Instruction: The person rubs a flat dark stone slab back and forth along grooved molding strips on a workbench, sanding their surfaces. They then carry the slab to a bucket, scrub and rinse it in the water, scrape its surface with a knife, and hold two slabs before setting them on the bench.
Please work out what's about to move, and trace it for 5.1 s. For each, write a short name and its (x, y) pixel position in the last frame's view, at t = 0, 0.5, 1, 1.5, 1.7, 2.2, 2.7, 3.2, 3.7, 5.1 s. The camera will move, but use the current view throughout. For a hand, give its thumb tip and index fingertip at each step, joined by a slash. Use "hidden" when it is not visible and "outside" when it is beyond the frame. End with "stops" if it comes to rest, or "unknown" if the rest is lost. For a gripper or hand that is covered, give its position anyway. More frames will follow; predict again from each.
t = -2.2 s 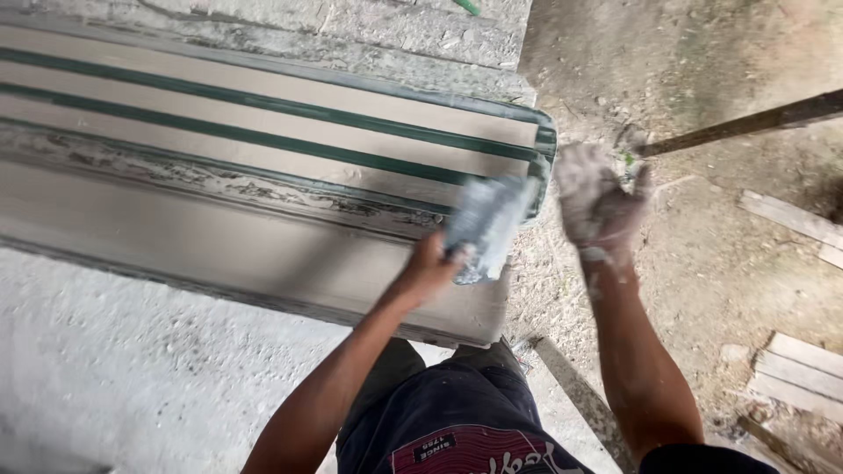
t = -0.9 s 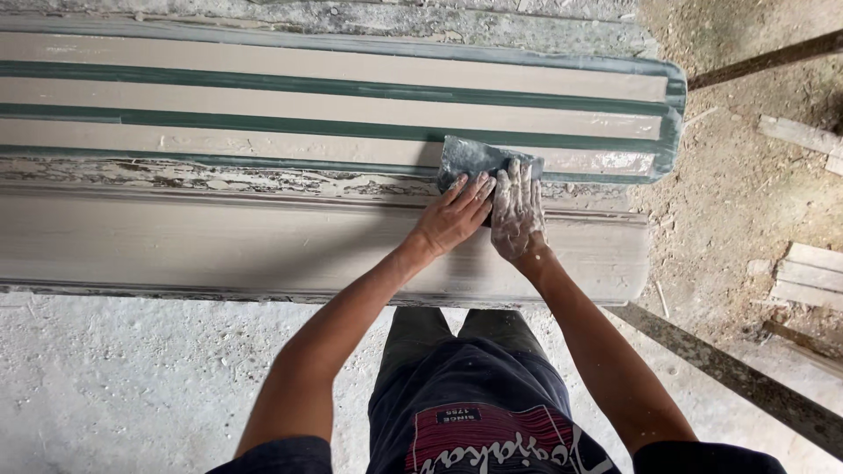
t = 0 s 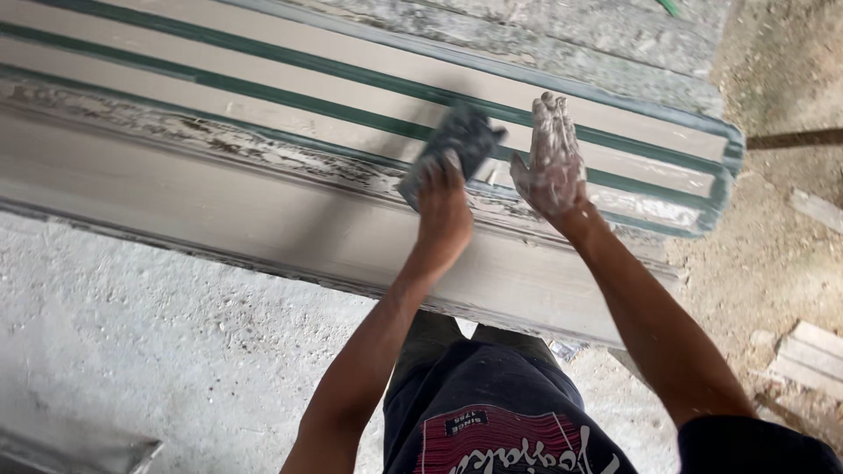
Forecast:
flat dark plaster-smeared slab: (452, 155) (397, 119) (609, 184) (744, 249) (732, 270) (427, 217) (290, 164) (255, 124) (285, 139) (58, 159)
left hand: (460, 195)/(448, 153) (423, 147)/(393, 113) (650, 212)/(606, 178) (736, 281)/(746, 242) (698, 292)/(725, 268) (431, 252)/(421, 226) (266, 198)/(270, 193) (238, 167)/(242, 133) (265, 169)/(283, 148) (26, 202)/(0, 170)
right hand: (512, 155)/(530, 108) (386, 156)/(378, 112) (578, 214)/(590, 172) (756, 217)/(700, 200) (842, 212)/(796, 176) (478, 140)/(435, 148) (350, 186)/(353, 130) (230, 187)/(221, 100) (294, 172)/(295, 131) (124, 178)/(113, 157)

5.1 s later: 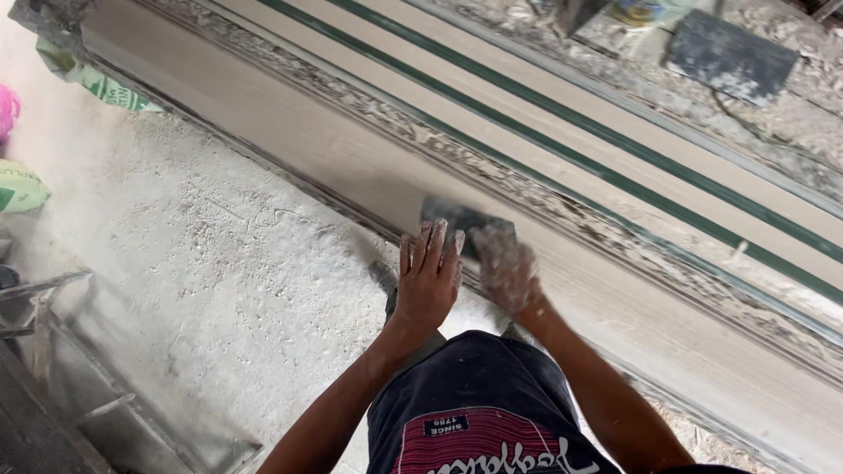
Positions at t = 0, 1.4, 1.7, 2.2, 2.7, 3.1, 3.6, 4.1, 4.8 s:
flat dark plaster-smeared slab: (468, 229) (288, 29) outside outside outside outside (427, 44) (568, 100) (785, 201)
left hand: (456, 266)/(456, 236) (310, 73)/(278, 15) outside outside outside outside (436, 23)/(419, 13) (598, 90)/(581, 104) outside/(805, 198)
right hand: (488, 252)/(483, 230) (332, 69)/(318, 52) outside outside outside (304, 6)/outside (411, 59)/(414, 47) (554, 115)/(556, 101) (752, 209)/(747, 190)

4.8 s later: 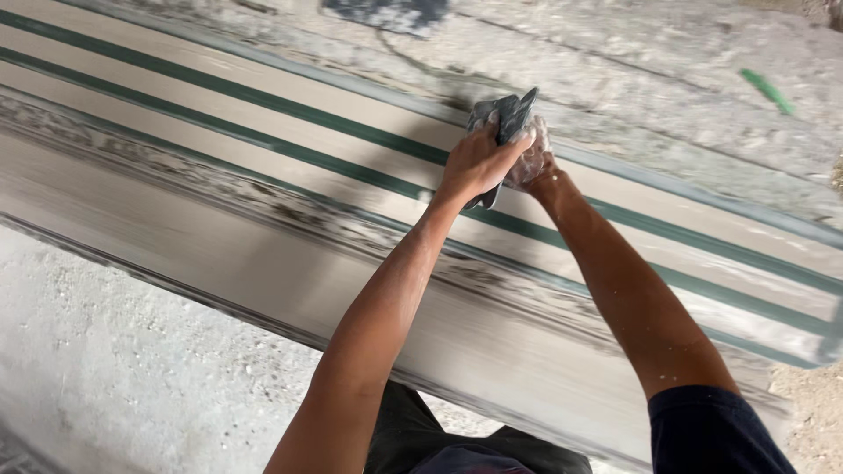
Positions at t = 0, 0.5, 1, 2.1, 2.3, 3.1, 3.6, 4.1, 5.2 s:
flat dark plaster-smeared slab: (499, 138) (700, 223) outside (355, 290) (241, 274) (222, 176) (284, 141) (392, 252) (358, 227)
left hand: (534, 137)/(511, 131) (759, 231)/(701, 202) outside (333, 309)/(336, 292) (223, 294)/(226, 274) (211, 195)/(228, 175) (280, 190)/(276, 153) (380, 290)/(391, 278) (355, 259)/(353, 221)
right hand: (487, 153)/(482, 133) (683, 229)/(675, 205) (816, 283)/(817, 268) (539, 187)/(520, 197) (335, 122)/(350, 128) (188, 129)/(228, 58) (315, 237)/(353, 144) (399, 300)/(403, 252) (390, 248)/(372, 218)

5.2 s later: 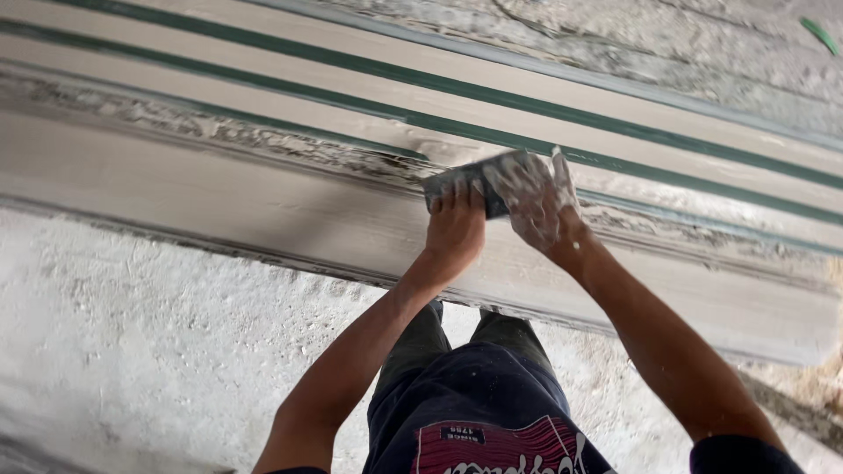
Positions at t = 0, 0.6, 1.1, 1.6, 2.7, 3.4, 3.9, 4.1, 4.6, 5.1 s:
flat dark plaster-smeared slab: (479, 186) (335, 87) (320, 79) (490, 122) outside outside (691, 180) (725, 228) (662, 230) (660, 251)
left hand: (476, 215)/(471, 181) (369, 128)/(331, 95) (349, 106)/(315, 87) (521, 150)/(478, 126) outside (789, 292)/(786, 283) (676, 237)/(666, 241) (675, 254)/(712, 233) (622, 257)/(651, 239) (627, 275)/(654, 252)
right hand: (516, 200)/(497, 175) (331, 43)/(315, 37) (304, 91)/(294, 72) (474, 133)/(466, 111) outside/(830, 233) outside outside (783, 306)/outside (667, 267)/(679, 230) (672, 280)/(675, 246)

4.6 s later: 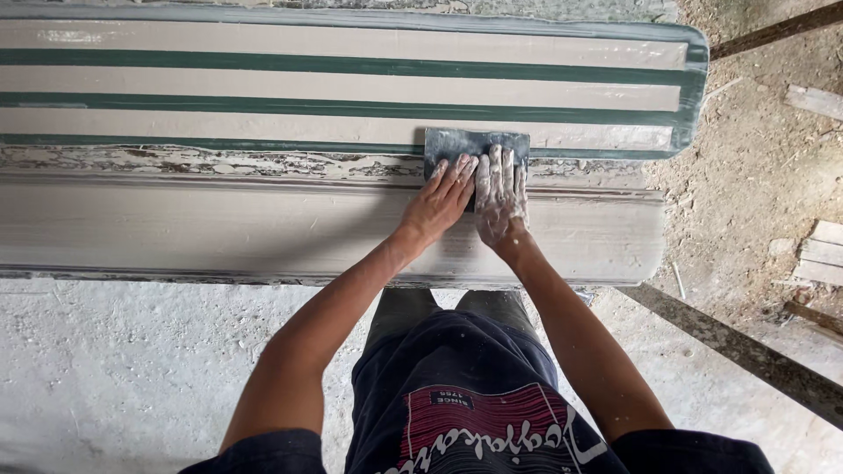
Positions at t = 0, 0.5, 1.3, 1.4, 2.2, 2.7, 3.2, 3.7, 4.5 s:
flat dark plaster-smeared slab: (476, 161) (483, 183) (416, 167) (391, 151) (287, 234) (297, 348) (267, 417) (105, 461) outside
left hand: (449, 197)/(470, 172) (458, 214)/(479, 186) (428, 213)/(415, 179) (411, 202)/(388, 164) (284, 286)/(267, 263) (287, 388)/(278, 367) (252, 455)/(249, 435) outside outside
right hand: (484, 199)/(486, 157) (497, 212)/(495, 174) (434, 192)/(419, 161) (409, 177)/(391, 146) (445, 248)/(473, 211) (480, 351)/(492, 323) (463, 458)/(469, 441) (203, 367)/(211, 338) outside

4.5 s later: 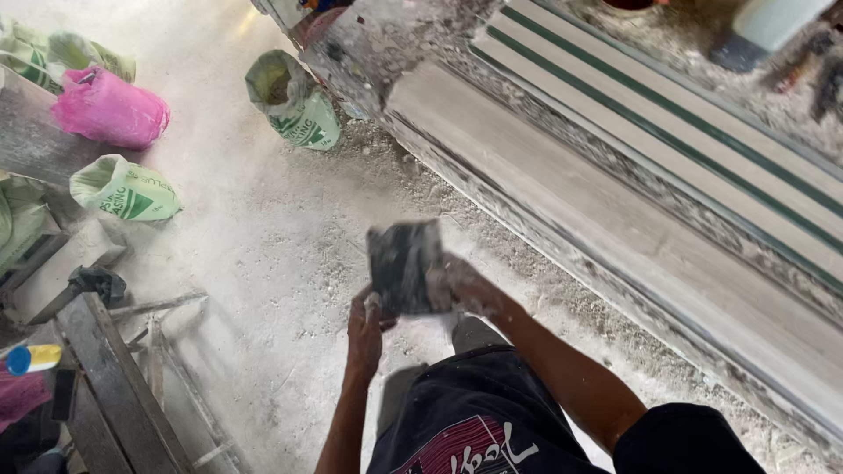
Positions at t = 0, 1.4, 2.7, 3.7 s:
flat dark plaster-smeared slab: (407, 269) (317, 61) (453, 54) (394, 50)
left hand: (373, 297)/(375, 292) (288, 61)/(295, 50) (429, 78)/(437, 54) (385, 72)/(375, 57)
right hand: (430, 277)/(424, 260) (346, 4)/(350, 12) (477, 30)/outside (473, 102)/(490, 59)

